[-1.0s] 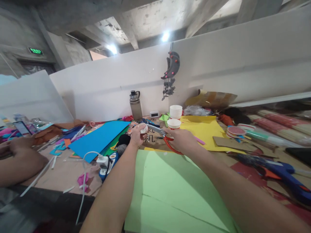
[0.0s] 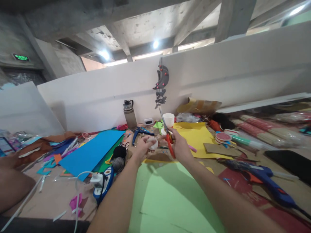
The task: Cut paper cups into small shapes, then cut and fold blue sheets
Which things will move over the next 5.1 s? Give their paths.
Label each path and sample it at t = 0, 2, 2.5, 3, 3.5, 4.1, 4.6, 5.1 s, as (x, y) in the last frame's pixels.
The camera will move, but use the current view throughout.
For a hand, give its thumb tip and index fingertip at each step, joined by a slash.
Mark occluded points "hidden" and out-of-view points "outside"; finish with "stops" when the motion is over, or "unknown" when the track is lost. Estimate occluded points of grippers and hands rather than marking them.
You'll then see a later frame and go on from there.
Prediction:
small round white paper cup base: (153, 143) (142, 136) stops
left hand: (156, 141)/(154, 141) (145, 135)/(145, 133) stops

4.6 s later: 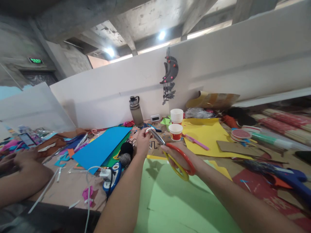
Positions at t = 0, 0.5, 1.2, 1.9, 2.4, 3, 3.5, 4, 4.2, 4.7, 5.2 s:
small round white paper cup base: (149, 131) (149, 131) (147, 131) (144, 132) (142, 132) (143, 133) (144, 133) stops
left hand: (152, 130)/(152, 129) (152, 130)/(152, 129) (150, 130)/(150, 129) (148, 131)/(145, 129) (146, 130)/(143, 129) (146, 131)/(143, 129) (148, 132)/(144, 130) (147, 130)/(146, 130) stops

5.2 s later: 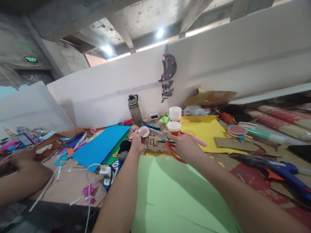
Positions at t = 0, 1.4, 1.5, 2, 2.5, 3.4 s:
scissors with red and yellow handles: (167, 140) (173, 148) stops
small round white paper cup base: (144, 132) (156, 139) (156, 140) (156, 136) (158, 148) (157, 148)
red and white paper cup: (174, 129) (174, 129) (175, 129) (172, 128) (170, 130) (150, 123)
left hand: (147, 129)/(146, 129) (155, 135)/(154, 134) (156, 135)/(154, 135) (154, 133)/(154, 132) (162, 142)/(160, 142) (147, 126)/(146, 125)
right hand: (172, 145)/(169, 139) (174, 140)/(172, 137) (175, 134)/(173, 127) (178, 127)/(177, 130) (179, 126)/(177, 130) (178, 154)/(177, 148)

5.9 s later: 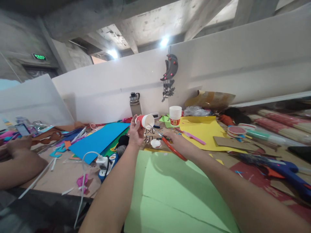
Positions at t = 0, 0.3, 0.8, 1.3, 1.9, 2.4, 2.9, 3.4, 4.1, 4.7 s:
scissors with red and yellow handles: (164, 138) (163, 138) (164, 136) (165, 135) (166, 132) (166, 132) (167, 131) (168, 130) (168, 131) (166, 133)
red and white paper cup: (146, 121) (147, 121) (148, 119) (151, 120) (152, 118) (155, 119) (153, 117) (152, 116) (152, 117) (149, 114)
left hand: (139, 120)/(136, 116) (140, 119)/(137, 114) (142, 119)/(139, 113) (145, 119)/(142, 113) (144, 119)/(143, 114) (146, 118)/(146, 113) (143, 116)/(145, 113) (142, 115)/(148, 113) (142, 114)/(152, 115) (138, 115)/(148, 115)

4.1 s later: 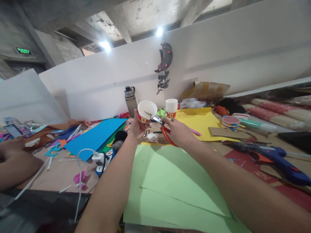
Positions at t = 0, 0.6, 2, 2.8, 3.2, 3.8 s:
left hand: (136, 109)/(147, 109) (133, 109)/(143, 109) (134, 109)/(143, 115) (138, 108)/(143, 116) (138, 109)/(144, 115) (135, 108)/(144, 114)
right hand: (164, 127)/(162, 120) (163, 128)/(161, 123) (158, 130)/(158, 129) (159, 130)/(159, 130) (157, 131)/(157, 132) (160, 129)/(160, 128)

